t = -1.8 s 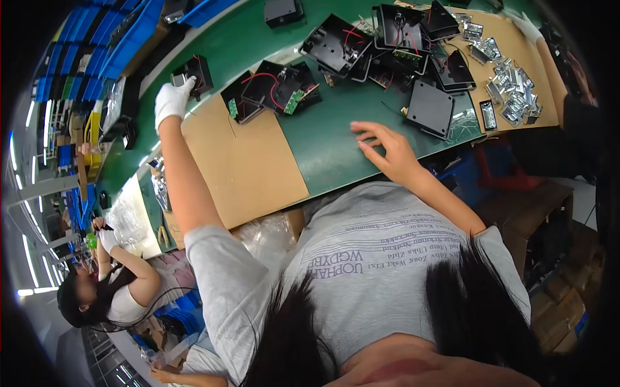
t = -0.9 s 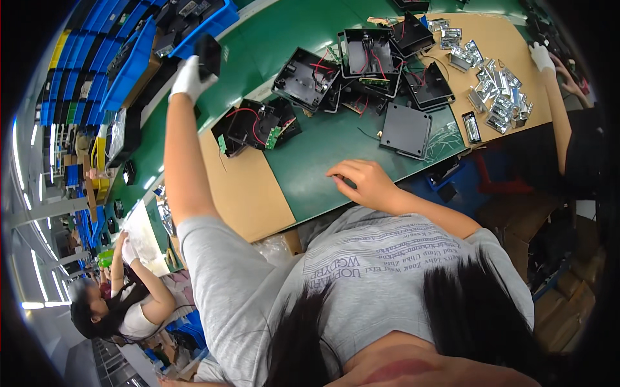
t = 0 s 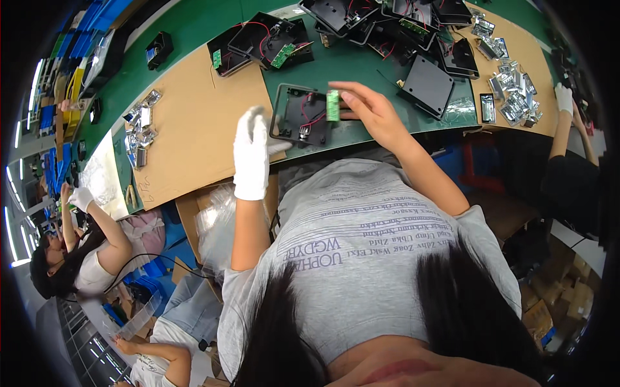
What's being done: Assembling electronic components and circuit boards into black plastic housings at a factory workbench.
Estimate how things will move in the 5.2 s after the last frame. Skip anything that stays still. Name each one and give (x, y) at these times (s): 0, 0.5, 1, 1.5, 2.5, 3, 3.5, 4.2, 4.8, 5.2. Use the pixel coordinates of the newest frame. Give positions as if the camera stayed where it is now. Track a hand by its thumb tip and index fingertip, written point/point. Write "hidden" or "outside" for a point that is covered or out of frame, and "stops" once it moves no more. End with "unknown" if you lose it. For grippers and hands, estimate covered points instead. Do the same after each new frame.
small green circuit board: (332, 105) (324, 111) (299, 97) (312, 102) (278, 97) (285, 94) (302, 94) (307, 114) (315, 116) (316, 118)
left hand: (262, 120)/(259, 106) (305, 143)/(295, 135) (290, 126)/(279, 120) (297, 118)/(298, 108) (312, 142)/(294, 134) (306, 143)/(294, 133) (306, 150)/(300, 144) (291, 122)/(287, 103) (292, 135)/(282, 122) (297, 133)/(294, 119)
right hand: (343, 100)/(330, 87) (339, 104)/(325, 94) (312, 103)/(310, 94) (318, 107)/(316, 98) (286, 103)/(283, 93) (293, 101)/(290, 91) (307, 102)/(302, 92) (325, 111)/(313, 109) (326, 119)/(326, 112) (327, 117)/(327, 111)

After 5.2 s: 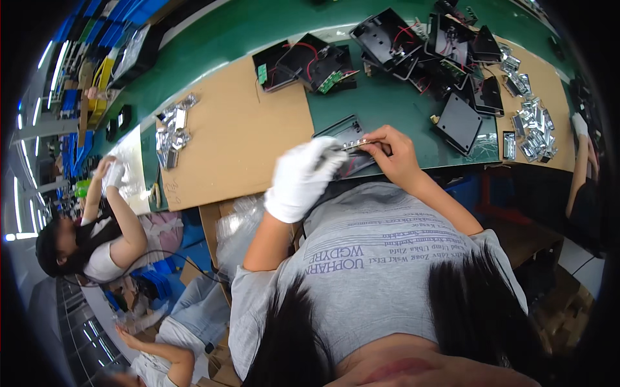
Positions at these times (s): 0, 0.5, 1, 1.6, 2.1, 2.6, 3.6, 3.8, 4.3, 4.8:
black plastic housing: hidden outside (263, 18) (336, 51) stops
black housing with circuit board: (272, 68) (272, 68) (272, 68) (273, 69) (302, 50) (301, 66) stops
black housing with circuit board: (313, 62) (313, 62) (313, 62) (313, 62) (330, 71) (335, 79) stops
chrome reflector: hidden hidden hidden hidden hidden hidden (334, 130) (336, 133) (333, 141) (334, 143)
small green circuit board: (355, 145) (355, 142) (352, 143) (354, 141) (357, 139) (356, 143) (342, 142) (344, 143) (339, 150) (342, 152)
left hand: (338, 159)/(336, 145) (285, 13)/(286, 3) (263, 48)/(255, 42) (263, 58)/(252, 48) (286, 24)/(287, 21) (217, 54)/(214, 56) (319, 145)/(318, 126) (325, 148)/(321, 130) (336, 155)/(325, 131) (336, 160)/(326, 134)
right hand: (365, 145)/(366, 139) (361, 146)/(363, 139) (361, 146)/(363, 138) (363, 144)/(366, 136) (366, 141)/(368, 133) (366, 142)/(368, 133) (356, 146)/(358, 143) (355, 144)/(359, 140) (359, 146)/(362, 141) (357, 159)/(364, 145)

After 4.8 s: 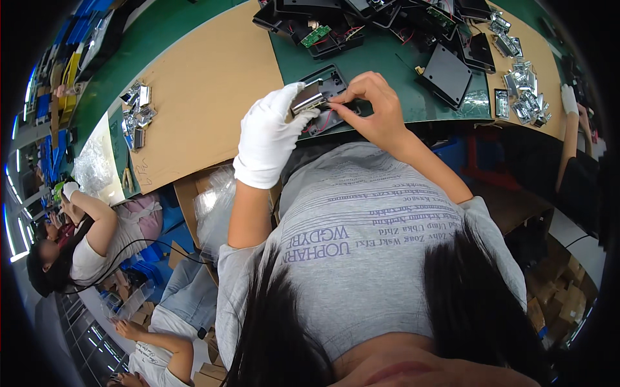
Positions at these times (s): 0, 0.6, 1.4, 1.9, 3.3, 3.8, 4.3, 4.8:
black plastic housing with red wires: (324, 101) (331, 101) (331, 101) (333, 101) (319, 105) (317, 109) (194, 64) (133, 57)
chrome reflector: (307, 97) (320, 83) (321, 83) (318, 84) (318, 89) (326, 109) (189, 62) outside
small green circuit board: (316, 106) (325, 94) (326, 94) (323, 94) hidden hidden hidden hidden
left hand: (310, 115)/(297, 87) (324, 103)/(310, 74) (322, 104)/(311, 75) (322, 100)/(312, 74) (326, 112)/(298, 80) (328, 123)/(296, 88) (183, 65)/(183, 64) outside
right hand: (333, 113)/(340, 97) (335, 132)/(335, 54) (336, 130)/(334, 56) (334, 130)/(333, 57) (335, 135)/(358, 47) (322, 123)/(324, 79) (355, 101)/(351, 81) (360, 96)/(352, 85)

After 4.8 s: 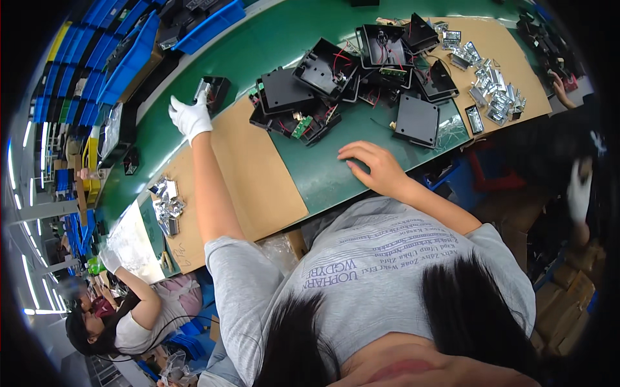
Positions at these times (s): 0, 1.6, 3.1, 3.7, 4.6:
black plastic housing with red wires: hidden (308, 176) (335, 181) (330, 178) (330, 178)
small green circuit board: hidden (338, 179) (331, 169) (328, 162) (327, 162)
left hand: (199, 89)/(180, 97) (328, 198)/(326, 191) (306, 170)/(310, 158) (307, 176)/(306, 175) (324, 225)/(321, 225)
right hand: (352, 165)/(343, 158) (353, 161)/(344, 155) (337, 174)/(326, 165) (334, 167)/(327, 158) (334, 169)/(327, 162)

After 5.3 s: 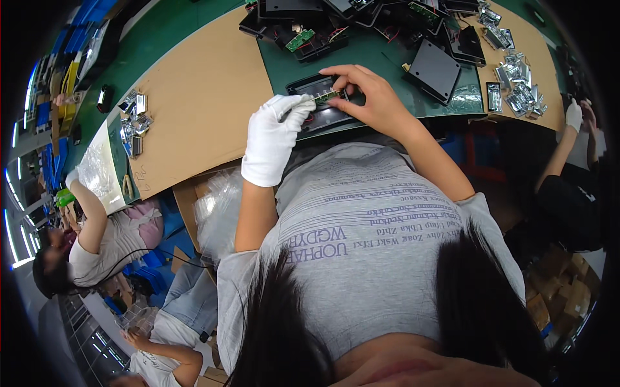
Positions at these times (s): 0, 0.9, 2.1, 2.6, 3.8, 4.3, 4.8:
chrome reflector: hidden hidden (303, 84) (308, 92) (314, 85) (313, 85) (319, 87)
small green circuit board: (325, 97) (318, 90) (311, 100) (315, 105) (319, 96) stops
left hand: (306, 110)/(305, 100) (273, 103)/(263, 86) (283, 98)/(285, 77) (300, 109)/(296, 87) (315, 103)/(299, 77) (311, 102)/(298, 76) (311, 101)/(311, 77)
right hand: (333, 101)/(321, 81) (335, 97)/(333, 92) (329, 103)/(327, 97) (329, 101)/(339, 100) unknown

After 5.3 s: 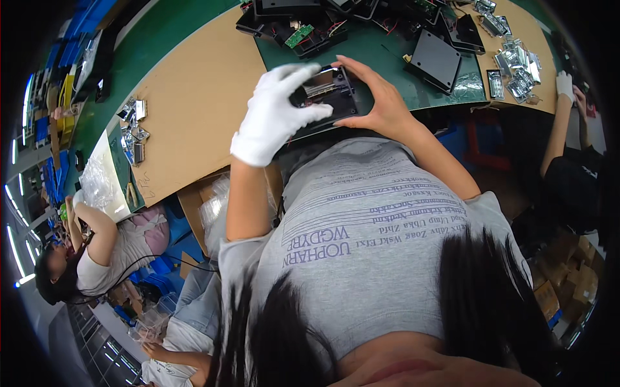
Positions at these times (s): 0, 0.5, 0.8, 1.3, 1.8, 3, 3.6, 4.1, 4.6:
black plastic housing with red wires: (325, 97) (322, 106) (310, 110) (173, 25) (123, 71) stops
black housing with circuit board: hidden hidden hidden outside outside (224, 108) (232, 103) (394, 114) hidden
black housing with circuit board: hidden hidden hidden hidden outside outside outside (422, 148) hidden
chrome reflector: (321, 84) (322, 111) (312, 115) (154, 17) (96, 61) (96, 61) (96, 61) hidden hidden
left hand: (316, 97)/(302, 64) (324, 125)/(300, 91) (306, 131)/(285, 102) (166, 39)/(158, 48) outside (212, 120)/(223, 100) (229, 114)/(236, 94) (341, 121)/(347, 116) (310, 78)/(324, 80)
right hand: (338, 122)/(338, 58) (328, 134)/(319, 78) (320, 131)/(313, 94) (346, 99)/(340, 85) (349, 98)/(342, 91) outside outside (419, 132)/(408, 113) (449, 256)/(449, 249)

